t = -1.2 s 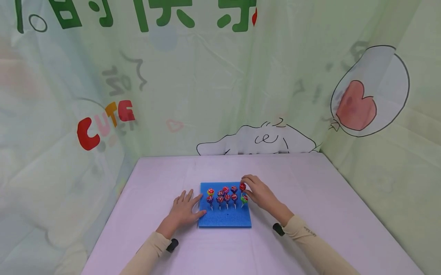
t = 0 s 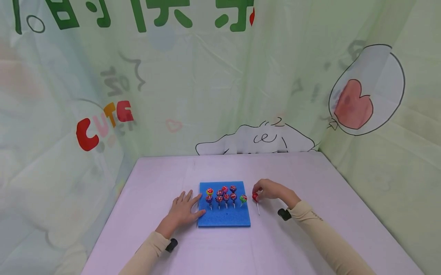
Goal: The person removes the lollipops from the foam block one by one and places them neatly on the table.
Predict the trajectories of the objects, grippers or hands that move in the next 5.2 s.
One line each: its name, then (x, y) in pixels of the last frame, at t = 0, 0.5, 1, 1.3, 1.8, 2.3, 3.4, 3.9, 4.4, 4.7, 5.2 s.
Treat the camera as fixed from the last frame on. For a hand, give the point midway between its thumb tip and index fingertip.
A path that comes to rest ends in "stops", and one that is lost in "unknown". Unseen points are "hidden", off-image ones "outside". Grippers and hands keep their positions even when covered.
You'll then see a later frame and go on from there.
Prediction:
right hand: (264, 196) (265, 197) (265, 197) (265, 196) (263, 195) (257, 195) (253, 199) (253, 198) (252, 195) (252, 191) (253, 196)

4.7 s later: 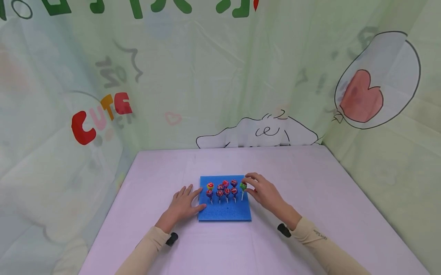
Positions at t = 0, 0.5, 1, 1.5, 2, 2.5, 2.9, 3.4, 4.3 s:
green lollipop: (243, 186) (245, 192) (246, 193) (254, 190) (263, 190) (267, 192) (266, 192) stops
right hand: (254, 187) (255, 192) (256, 193) (263, 190) (273, 190) (276, 191) (276, 192) (275, 191) (274, 187)

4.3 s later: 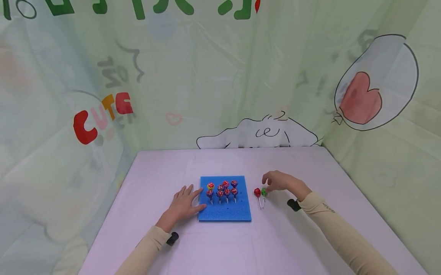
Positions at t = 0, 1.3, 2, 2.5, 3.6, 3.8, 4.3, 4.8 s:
purple lollipop: (234, 183) (234, 183) (234, 180) (237, 178) (247, 189) (250, 188) (258, 187) (266, 187)
right hand: (274, 188) (244, 184) (244, 182) (247, 180) (257, 189) (260, 189) (268, 188) (276, 188)

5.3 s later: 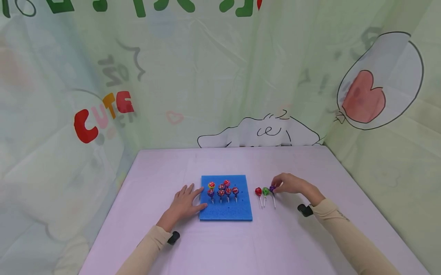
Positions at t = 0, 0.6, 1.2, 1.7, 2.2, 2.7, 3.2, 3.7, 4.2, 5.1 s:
right hand: (282, 189) (282, 191) (281, 191) (283, 190) (276, 187) (262, 187) (248, 192) (246, 192) (247, 189) (249, 194)

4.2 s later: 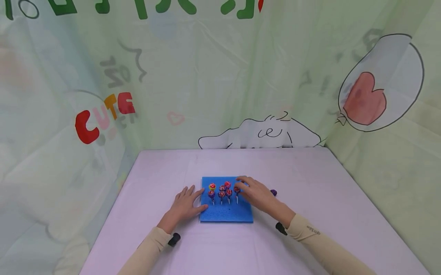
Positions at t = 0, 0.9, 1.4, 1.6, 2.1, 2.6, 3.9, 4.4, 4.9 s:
purple lollipop: (237, 189) (240, 195) (244, 194) (246, 195) (255, 193) (264, 193) (281, 193) stops
right hand: (248, 191) (250, 195) (254, 194) (256, 194) (265, 193) (274, 192) (291, 192) stops

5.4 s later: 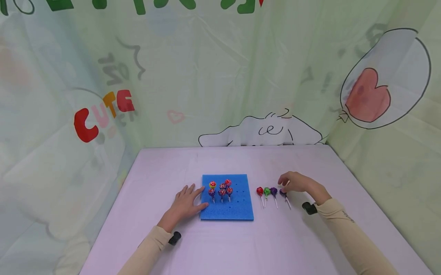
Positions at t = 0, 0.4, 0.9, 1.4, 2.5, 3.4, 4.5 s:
pink lollipop: (228, 182) (228, 182) (228, 182) (228, 182) (229, 178) (237, 187) (253, 186)
right hand: (289, 187) (282, 184) (263, 181) (243, 181) (238, 180) (246, 189) (262, 187)

